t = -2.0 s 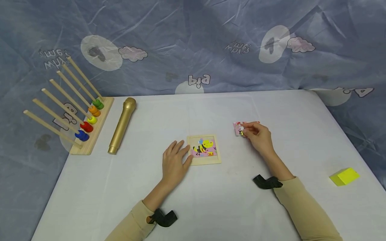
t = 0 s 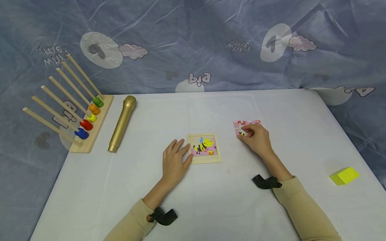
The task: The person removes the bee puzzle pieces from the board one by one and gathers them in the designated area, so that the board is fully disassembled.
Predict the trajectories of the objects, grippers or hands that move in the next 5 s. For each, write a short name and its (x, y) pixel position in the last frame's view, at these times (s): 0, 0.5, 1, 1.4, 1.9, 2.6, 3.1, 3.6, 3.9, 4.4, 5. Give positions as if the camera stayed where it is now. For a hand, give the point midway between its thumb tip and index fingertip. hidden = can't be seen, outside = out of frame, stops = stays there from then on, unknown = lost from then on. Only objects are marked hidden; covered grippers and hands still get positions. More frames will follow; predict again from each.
right hand: (246, 133) (245, 133) (245, 132) (252, 123) (238, 122) (209, 136) (207, 140) stops

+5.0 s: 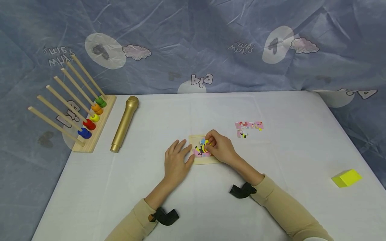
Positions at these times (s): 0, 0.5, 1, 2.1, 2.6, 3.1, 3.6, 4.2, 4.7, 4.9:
puzzle piece with blue wing and bee stripes: (205, 144) (206, 139) (237, 130) (252, 132) stops
right hand: (210, 144) (212, 137) (244, 128) (260, 131) (259, 132) (259, 132) (259, 132) (260, 129) (226, 135) (219, 136)

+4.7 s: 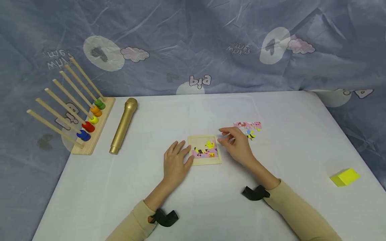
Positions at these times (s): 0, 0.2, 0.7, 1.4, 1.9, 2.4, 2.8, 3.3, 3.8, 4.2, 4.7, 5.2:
puzzle piece with yellow bee face: (212, 145) (212, 145) (211, 145) (211, 144) (211, 144) (211, 144) (211, 144) (212, 141) (246, 129) (267, 128) (264, 131) (260, 133)
right hand: (224, 135) (217, 137) (216, 139) (216, 144) (217, 144) (216, 144) (217, 143) (219, 139) (253, 127) (275, 125) (273, 127) (269, 130)

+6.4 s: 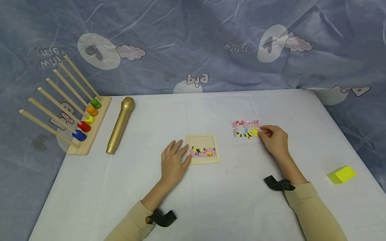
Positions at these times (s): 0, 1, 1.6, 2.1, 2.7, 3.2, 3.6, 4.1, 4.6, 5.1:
pink corner puzzle piece with bee tail: (194, 152) (194, 152) (193, 152) (193, 152) (194, 152) (193, 152) (193, 153) (198, 149) (235, 140) (241, 140)
right hand: (265, 130) (224, 137) (198, 150) (199, 152) (200, 154) (200, 154) (199, 154) (205, 148) (240, 138) (248, 138)

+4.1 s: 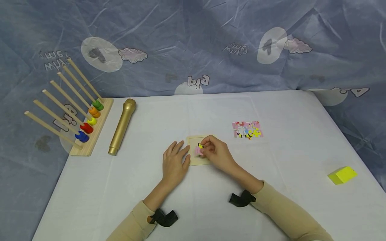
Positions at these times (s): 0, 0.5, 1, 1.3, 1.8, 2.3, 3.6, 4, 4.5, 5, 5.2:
pink corner puzzle piece with bee tail: (199, 149) (236, 141) (241, 140) stops
right hand: (206, 148) (241, 139) (249, 138) (247, 140) (247, 140) (247, 140) (247, 141) (252, 135) (228, 144) (208, 151) (208, 151)

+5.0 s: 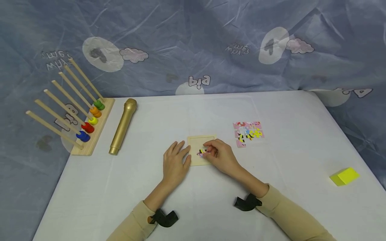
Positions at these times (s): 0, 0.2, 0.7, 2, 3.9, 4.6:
pink puzzle piece with bee legs: (203, 154) (204, 154) (204, 154) (203, 154) (252, 141) (249, 142)
right hand: (209, 151) (209, 151) (210, 154) (210, 153) (261, 139) (261, 141)

